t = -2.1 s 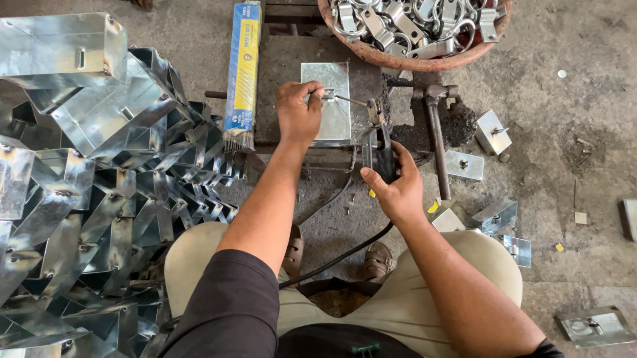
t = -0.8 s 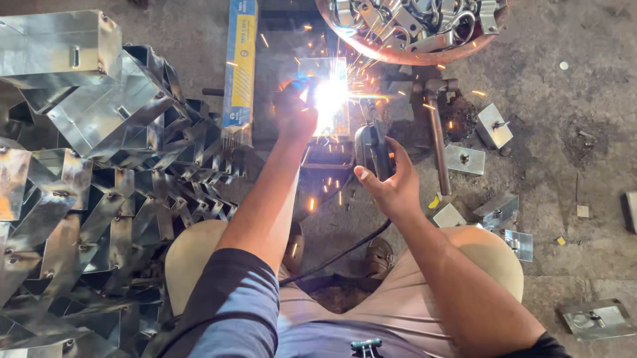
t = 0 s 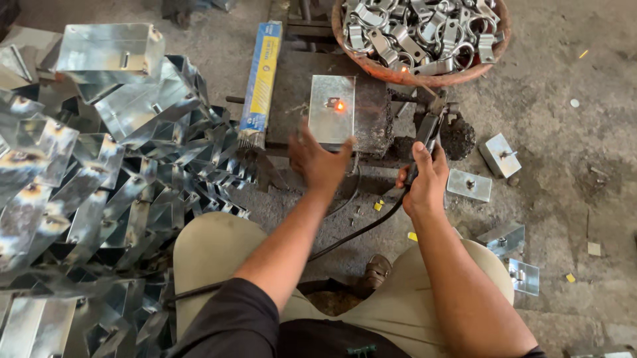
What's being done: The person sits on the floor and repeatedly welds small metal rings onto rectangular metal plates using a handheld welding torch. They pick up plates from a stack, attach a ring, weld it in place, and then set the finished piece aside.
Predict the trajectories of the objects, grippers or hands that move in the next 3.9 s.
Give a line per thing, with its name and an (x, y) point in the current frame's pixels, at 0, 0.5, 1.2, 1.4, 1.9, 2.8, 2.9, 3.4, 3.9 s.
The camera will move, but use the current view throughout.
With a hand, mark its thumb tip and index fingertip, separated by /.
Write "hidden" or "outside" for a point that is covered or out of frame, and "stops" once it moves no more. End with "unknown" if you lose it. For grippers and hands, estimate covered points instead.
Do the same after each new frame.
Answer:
black welding electrode holder: (428, 131) (457, 149) (455, 158) (452, 153) (472, 171) (512, 271) (516, 281) stops
ball-peen hammer: (441, 124) (441, 124) (441, 124) (441, 124) (441, 124) (441, 124) (438, 133) (382, 97) (344, 94)
rectangular metal box with ring: (332, 110) (334, 107) (340, 100) (329, 101) (351, 93) (314, 109) stops
left hand: (351, 139)/(304, 115) (296, 133)/(325, 123) (295, 129)/(340, 120) (308, 141)/(359, 133) (313, 122)/(343, 112) (298, 123)/(314, 59) (297, 123)/(314, 59) (295, 124)/(310, 61) (297, 121)/(307, 57)
right hand: (421, 143)/(420, 141) (456, 155)/(450, 156) (448, 164)/(444, 155) (444, 161)/(440, 154) (477, 162)/(467, 163) (455, 175)/(479, 161) (429, 168)/(456, 148) (402, 166)/(415, 131) (370, 147)/(372, 117)

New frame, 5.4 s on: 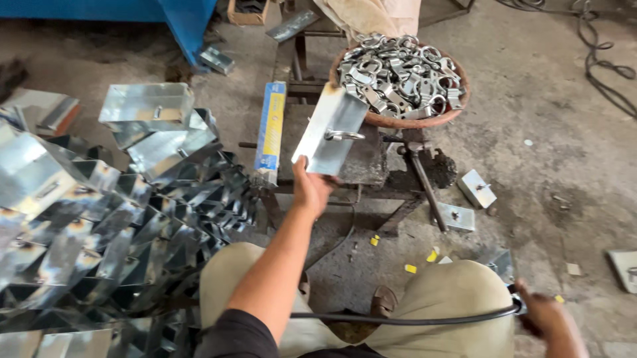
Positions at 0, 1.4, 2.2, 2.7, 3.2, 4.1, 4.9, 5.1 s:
black welding electrode holder: (521, 303) (385, 172) (386, 174) (385, 175) (385, 174) (402, 156) (307, 196) (306, 191)
rectangular metal box with ring: (330, 130) (332, 160) (327, 160) (328, 160) stops
left hand: (303, 155)/(325, 150) (306, 192)/(303, 141) (299, 189)/(292, 145) (302, 188)/(293, 143) (303, 187)/(296, 143) (316, 184)/(294, 143) (360, 265)/(357, 247) (361, 264)/(354, 253)
right hand: (511, 282)/(523, 309) (374, 188)/(388, 167) (378, 191)/(382, 170) (379, 191)/(383, 172) (380, 189)/(383, 170) (393, 173)/(402, 154) (334, 211)/(333, 195) (335, 207)/(336, 190)

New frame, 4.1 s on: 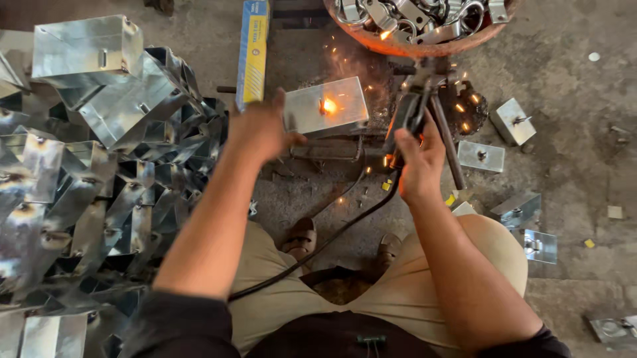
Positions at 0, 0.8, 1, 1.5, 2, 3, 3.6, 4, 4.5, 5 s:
black welding electrode holder: (409, 117) (298, 167) (299, 160) (301, 159) (300, 160) (307, 159) (298, 161) (301, 159) (303, 157) (320, 148)
left hand: (305, 142)/(278, 89) (356, 232)/(355, 210) (357, 231)/(351, 216) (356, 228)/(354, 209) (360, 228)/(356, 210) (360, 228)/(359, 206) stops
right hand: (399, 133)/(413, 106) (322, 179)/(322, 159) (324, 174)/(326, 153) (328, 173)/(329, 152) (328, 176)/(328, 156) (333, 174)/(334, 155) (326, 178)/(326, 159) (330, 174)/(329, 155) (332, 172)/(331, 153) (346, 165)/(353, 138)

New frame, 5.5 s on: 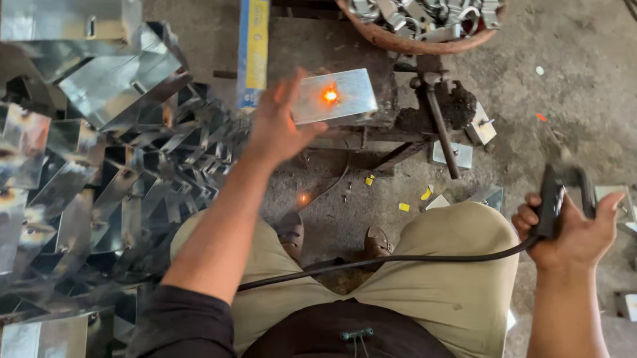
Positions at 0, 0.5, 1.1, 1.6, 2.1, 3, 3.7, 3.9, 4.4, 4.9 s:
black welding electrode holder: (555, 199) (545, 288) (527, 272) stops
rectangular metal box with ring: (333, 96) (330, 92) (419, 192) (414, 172) stops
rectangular slotted metal box: (70, 22) hidden hidden hidden outside outside (354, 122) (362, 118) (381, 131) (381, 131)
left hand: (322, 132)/(298, 72) (335, 122)/(330, 43) (446, 220)/(460, 166) (421, 179)/(419, 141) (180, 45)/outside outside (346, 168)/(341, 166) (361, 146)/(354, 135) (409, 1)/outside (411, 8)/(401, 22)
right hand: (611, 202)/(552, 194) (543, 287)/(525, 282) (574, 285)/(573, 283) (610, 207)/(609, 199) (449, 147)/(449, 140) (425, 143)/(424, 134) (413, 142)/(412, 133) (392, 151)/(393, 139) (397, 149)/(394, 135) (439, 121)/(452, 97)

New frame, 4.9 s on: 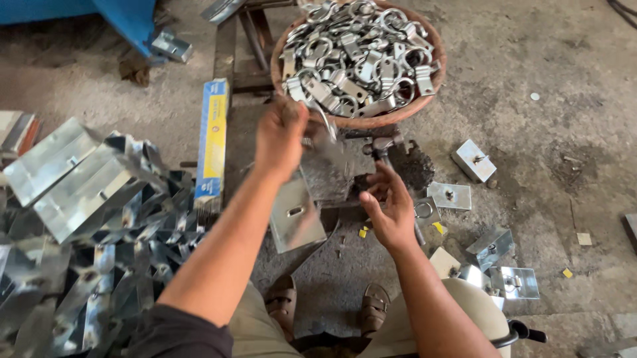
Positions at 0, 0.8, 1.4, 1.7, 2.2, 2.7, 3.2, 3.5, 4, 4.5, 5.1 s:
black welding electrode holder: (527, 333) (527, 333) (527, 333) (527, 333) (527, 333) (527, 333) (527, 333) (527, 333) (527, 357) (485, 219) (328, 208)
ball-peen hammer: (386, 159) (383, 169) (386, 148) outside (369, 206) (331, 212) (385, 169) (383, 180) stops
rectangular slotted metal box: (294, 211) (289, 210) (296, 210) (287, 213) (298, 211) (306, 205) (261, 171) (272, 171) (287, 164) (286, 169) (284, 171)
metal ring with bracket: (320, 124) (282, 193) (288, 191) (285, 192) (293, 192) (299, 190) (256, 143) (271, 160) (282, 155) (284, 161) (281, 163)
left hand: (306, 97)/(305, 109) (276, 172)/(275, 171) (287, 175)/(284, 169) (285, 174)/(288, 171) (287, 175)/(289, 166) (290, 178)/(285, 167) (270, 204)/(261, 191) (278, 183)/(269, 167) (288, 155)/(282, 151) (275, 150)/(276, 146) (275, 159)/(274, 157)
right hand: (363, 193)/(376, 165) (393, 205)/(410, 182) (412, 226)/(411, 218) (525, 267)/(524, 253) (389, 280)/(391, 267) (368, 259)/(378, 240) (406, 210)/(411, 189) (408, 212)/(423, 195) (525, 326)/(500, 328) (497, 214)/(487, 199) (326, 212)/(344, 190)

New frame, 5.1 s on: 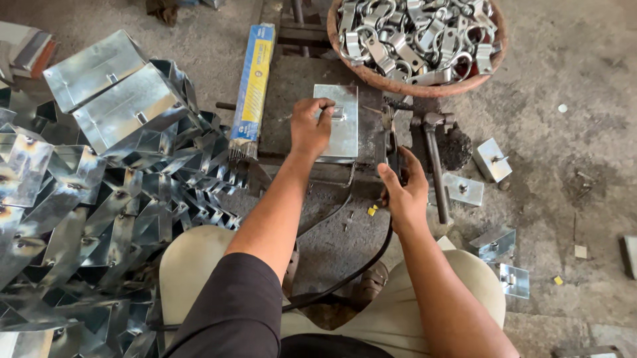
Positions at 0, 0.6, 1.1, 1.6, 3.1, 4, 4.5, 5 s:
black welding electrode holder: (392, 159) (377, 159) (374, 158) (374, 158) (427, 158) (469, 189) (445, 178) (425, 185)
rectangular slotted metal box: (336, 122) (339, 119) (340, 116) (339, 115) (338, 120) (350, 123) (351, 141) (353, 141)
metal ring with bracket: (337, 113) (341, 110) hidden hidden (340, 111) (349, 106) (350, 139) (356, 138)
left hand: (330, 109)/(330, 106) (333, 105)/(334, 102) (332, 104)/(334, 101) (332, 104)/(334, 99) (357, 148)/(305, 126) (309, 159)/(362, 158) (311, 167)/(313, 109) (267, 103)/(271, 91)
right hand: (382, 166)/(399, 150) (356, 177)/(386, 153) (352, 177)/(384, 151) (351, 177)/(381, 150) (403, 157)/(425, 141) (454, 174)/(459, 148) (414, 182)/(428, 157) (386, 193)/(408, 163)

